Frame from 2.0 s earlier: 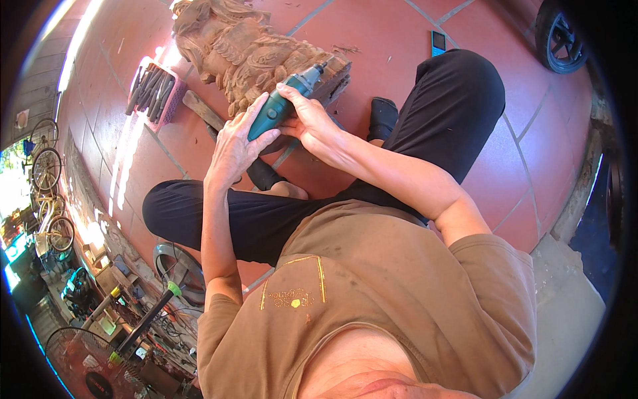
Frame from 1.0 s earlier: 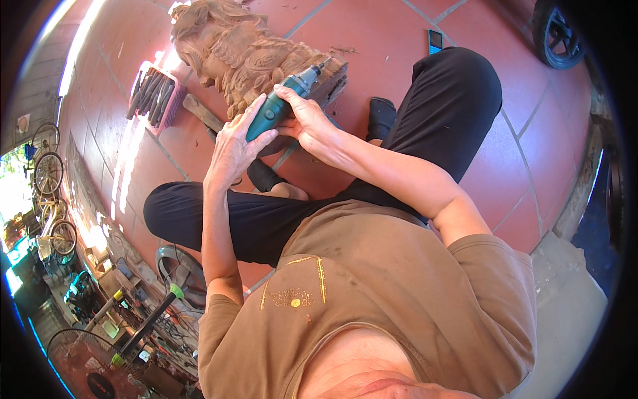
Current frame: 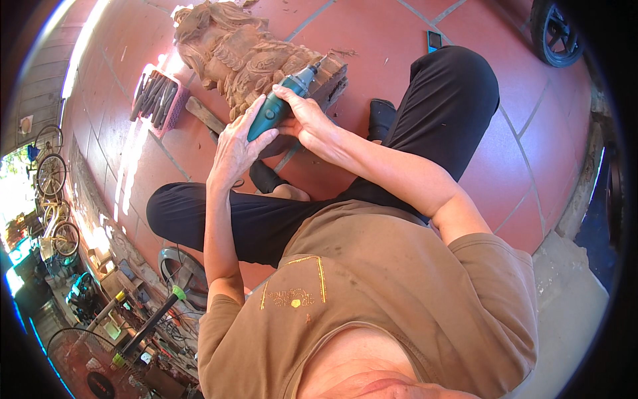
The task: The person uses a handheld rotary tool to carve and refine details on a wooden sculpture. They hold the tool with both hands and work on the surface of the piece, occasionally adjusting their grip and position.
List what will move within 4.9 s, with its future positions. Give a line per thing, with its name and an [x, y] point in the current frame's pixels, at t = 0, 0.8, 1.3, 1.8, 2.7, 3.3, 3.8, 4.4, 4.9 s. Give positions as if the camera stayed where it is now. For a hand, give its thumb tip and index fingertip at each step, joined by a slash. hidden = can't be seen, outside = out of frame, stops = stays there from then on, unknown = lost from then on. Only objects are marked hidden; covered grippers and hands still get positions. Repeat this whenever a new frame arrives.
right hand: [276, 86]/[273, 98] [277, 89]/[274, 103] [281, 90]/[277, 102] [280, 88]/[276, 102] [287, 93]/[282, 105] [285, 94]/[281, 106] [285, 92]/[280, 105] [277, 88]/[274, 100] [284, 91]/[281, 105]

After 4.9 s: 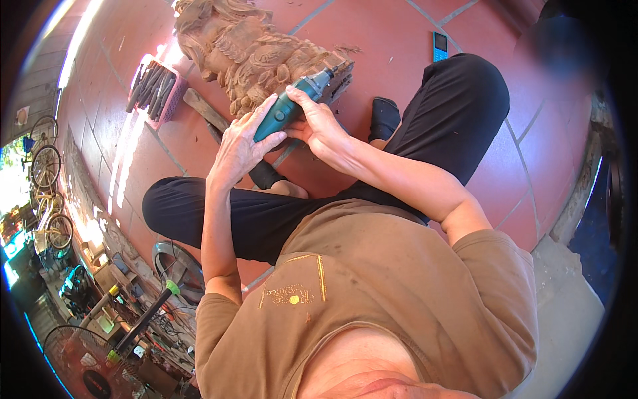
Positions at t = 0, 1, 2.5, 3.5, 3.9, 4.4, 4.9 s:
teal handheld rotary tool: [289, 106] [259, 88] [187, 106] [187, 117] [178, 116] [175, 117] [210, 129]
left hand: [282, 136]/[273, 95] [275, 125]/[246, 89] [208, 118]/[192, 98] [204, 122]/[184, 100] [199, 132]/[182, 108] [200, 138]/[178, 106] [230, 159]/[206, 126]
right hand: [290, 87]/[285, 101] [251, 90]/[253, 94] [358, 29]/[362, 39] [356, 56]/[365, 57] [371, 57]/[374, 53] [358, 47]/[360, 57] [283, 133]/[276, 133]

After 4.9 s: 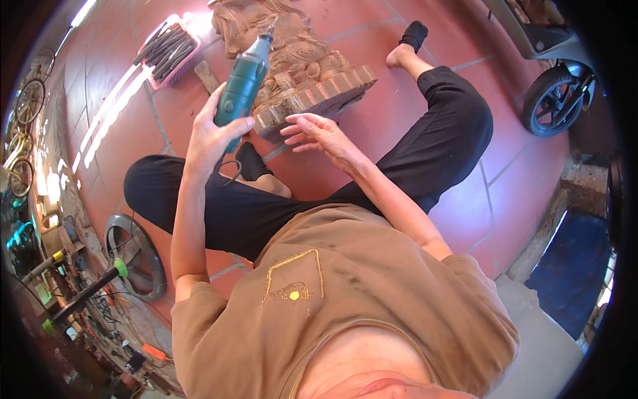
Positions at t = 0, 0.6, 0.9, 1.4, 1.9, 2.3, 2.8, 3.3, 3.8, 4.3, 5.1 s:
teal handheld rotary tool: [242, 88] [277, 106] [282, 118] [285, 120] [285, 123] [285, 122] [285, 124] [287, 122] [284, 120] [281, 117] [279, 113]
left hand: [253, 122]/[235, 86] [259, 147]/[261, 91] [264, 156]/[266, 105] unknown
right hand: [302, 118]/[290, 120] [290, 101]/[271, 104] [296, 107]/[275, 112] [298, 111]/[276, 116] [289, 119]/[269, 124] [289, 119]/[269, 124] [289, 122]/[268, 126] [289, 119]/[268, 123] [286, 118]/[265, 124] [284, 115]/[263, 120] [281, 109]/[260, 118]

